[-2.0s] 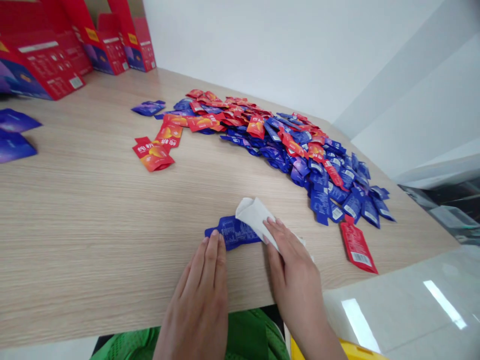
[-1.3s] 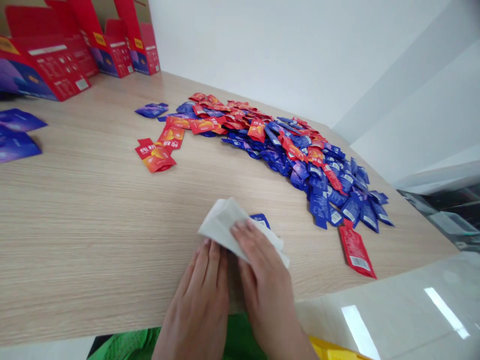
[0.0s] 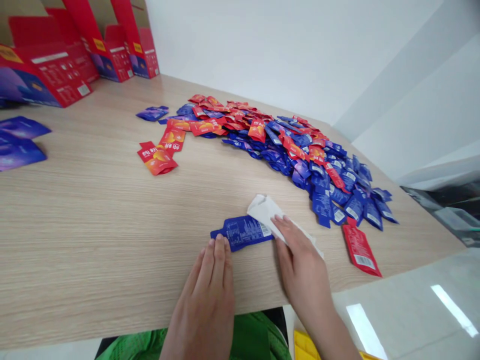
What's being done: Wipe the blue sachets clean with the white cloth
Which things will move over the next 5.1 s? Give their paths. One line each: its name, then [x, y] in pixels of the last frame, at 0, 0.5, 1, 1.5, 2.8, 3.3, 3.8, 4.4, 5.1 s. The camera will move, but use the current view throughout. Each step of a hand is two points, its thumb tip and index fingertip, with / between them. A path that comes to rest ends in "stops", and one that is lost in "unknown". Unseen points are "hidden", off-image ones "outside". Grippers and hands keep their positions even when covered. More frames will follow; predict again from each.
white cloth: [274, 218] [279, 216] [272, 214] [280, 215] [271, 216] [277, 210] [281, 212] [246, 226] [283, 216]
blue sachet: [244, 232] [245, 231] [244, 231] [245, 230] [242, 231] [243, 228] [243, 228] [241, 226] [240, 213]
left hand: [217, 291]/[228, 249] [217, 292]/[229, 249] [220, 290]/[229, 248] [223, 288]/[230, 246] [220, 291]/[229, 249] [222, 290]/[228, 248] [222, 290]/[229, 249] [222, 289]/[229, 249] [222, 224]/[228, 214]
right hand: [275, 239]/[265, 220] [277, 237]/[268, 219] [273, 237]/[263, 219] [281, 235]/[272, 218] [273, 235]/[263, 220] [277, 229]/[268, 215] [280, 230]/[270, 214] [267, 239]/[251, 223] [285, 227]/[278, 215]

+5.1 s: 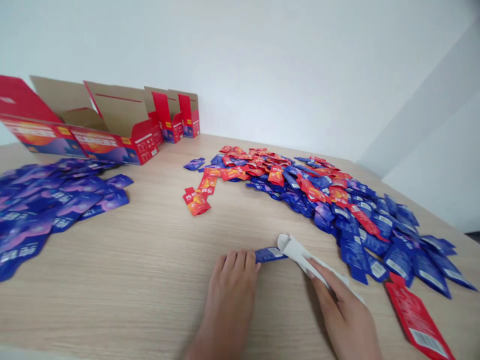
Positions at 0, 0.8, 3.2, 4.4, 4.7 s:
white cloth: [310, 262] [307, 263] [312, 276] [317, 258] [253, 271]
blue sachet: [264, 256] [140, 218] hidden hidden hidden
blue sachet: hidden hidden [383, 262] [267, 274] [276, 267]
left hand: [248, 265]/[253, 256] [140, 244]/[155, 228] unknown
right hand: [312, 277]/[304, 261] [311, 280]/[301, 263] [381, 262]/[374, 251] [332, 272]/[321, 256] [284, 287]/[263, 260]

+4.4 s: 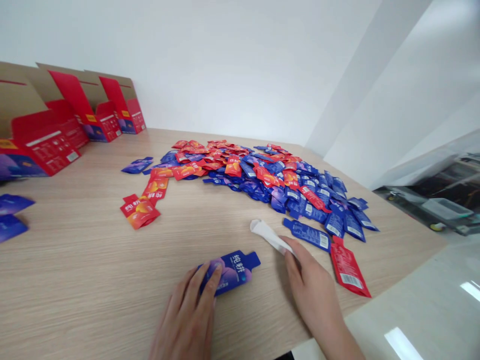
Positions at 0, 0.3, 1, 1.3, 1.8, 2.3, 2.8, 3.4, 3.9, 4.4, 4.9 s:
white cloth: [276, 241] [213, 275] [263, 244] [259, 246] [258, 247] [249, 247] [231, 253] [249, 248] [256, 247] [268, 241] [269, 239]
blue sachet: [229, 272] [239, 261] [233, 269] [232, 261] [230, 255] [218, 264] [220, 277] [227, 272] [228, 268] [231, 264] [231, 261]
left hand: [201, 306]/[222, 270] [205, 316]/[224, 284] [212, 299]/[232, 266] [239, 284]/[244, 267] [229, 290]/[237, 259] [209, 303]/[223, 263] [208, 308]/[224, 278] [224, 315]/[226, 278] [221, 317]/[224, 276] stops
right hand: [286, 251]/[277, 239] [241, 282]/[219, 261] [273, 256]/[266, 243] [271, 257]/[264, 246] [269, 259]/[262, 247] [264, 262]/[256, 245] [240, 268]/[222, 257] [258, 267]/[242, 250] [262, 269]/[245, 251] [269, 262]/[253, 245] [269, 262]/[252, 244]

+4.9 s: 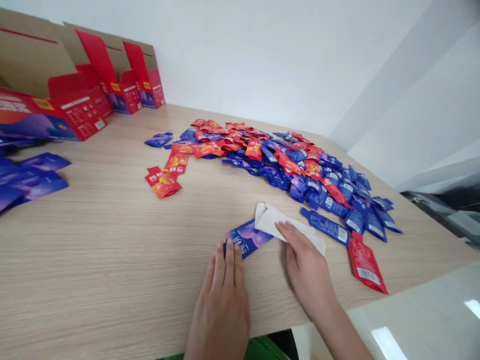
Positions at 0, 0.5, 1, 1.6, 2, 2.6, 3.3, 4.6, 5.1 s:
white cloth: [284, 225] [283, 225] [266, 228] [236, 239] [258, 222] [243, 229] [265, 212] [275, 213] [251, 222]
blue sachet: [247, 239] [246, 239] [238, 242] [240, 236] [239, 242] [236, 244] [242, 237] [243, 235] [240, 239]
right hand: [284, 245]/[268, 227] [286, 243]/[269, 222] [275, 247]/[255, 227] [260, 256]/[231, 233] [273, 245]/[251, 221] [262, 254]/[232, 233] [275, 234]/[256, 212] [288, 229]/[274, 208] [270, 243]/[241, 222]

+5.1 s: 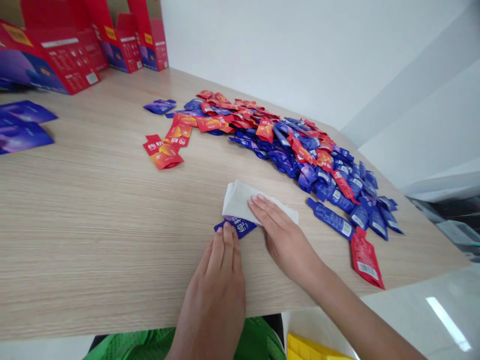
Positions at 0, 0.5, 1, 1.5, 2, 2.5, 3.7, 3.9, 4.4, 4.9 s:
white cloth: [255, 205] [248, 217] [271, 198] [227, 223] [276, 192] [252, 208] [252, 209] [244, 215] [283, 197] [285, 202]
blue sachet: [242, 220] [247, 212] [244, 216] [243, 214] [243, 216] [241, 220] [239, 220] [241, 210] [245, 212] [250, 206]
left hand: [232, 270]/[235, 237] [233, 268]/[236, 237] [232, 273]/[234, 236] [228, 269]/[230, 238] [230, 272]/[229, 237] [230, 271]/[230, 239] [231, 270]/[228, 238] [229, 270]/[229, 239] [232, 239]/[227, 212] [232, 222]/[231, 216]
right hand: [271, 228]/[245, 203] [270, 240]/[244, 211] [280, 218]/[263, 195] [250, 249]/[217, 224] [289, 210]/[275, 193] [269, 228]/[243, 210] [270, 232]/[247, 208] [262, 237]/[230, 220] [293, 213]/[278, 200] [299, 212]/[288, 201]

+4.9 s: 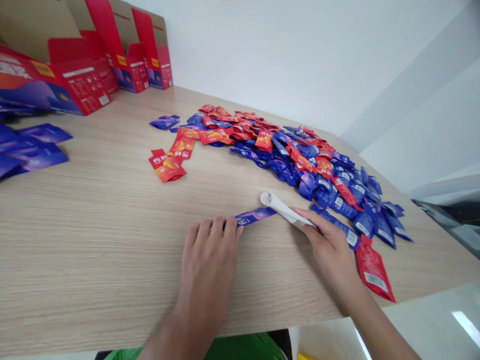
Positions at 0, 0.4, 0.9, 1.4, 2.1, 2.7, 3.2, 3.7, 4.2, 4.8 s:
white cloth: [287, 211] [285, 223] [234, 234] [279, 208] [279, 206] [275, 210] [233, 233] [269, 209] [273, 203] [267, 205]
blue sachet: [252, 216] [247, 231] [249, 225] [247, 228] [247, 227] [245, 229] [248, 221] [246, 228] stops
left hand: [234, 233]/[233, 226] [227, 231]/[228, 226] [235, 294]/[236, 258] stops
right hand: [301, 221]/[289, 210] [302, 226]/[294, 211] [247, 260]/[222, 243] [293, 224]/[280, 207] [292, 226]/[278, 208] [286, 230]/[267, 211] [258, 255]/[225, 236] [288, 227]/[268, 207] [285, 222]/[264, 205] [276, 228]/[253, 213]

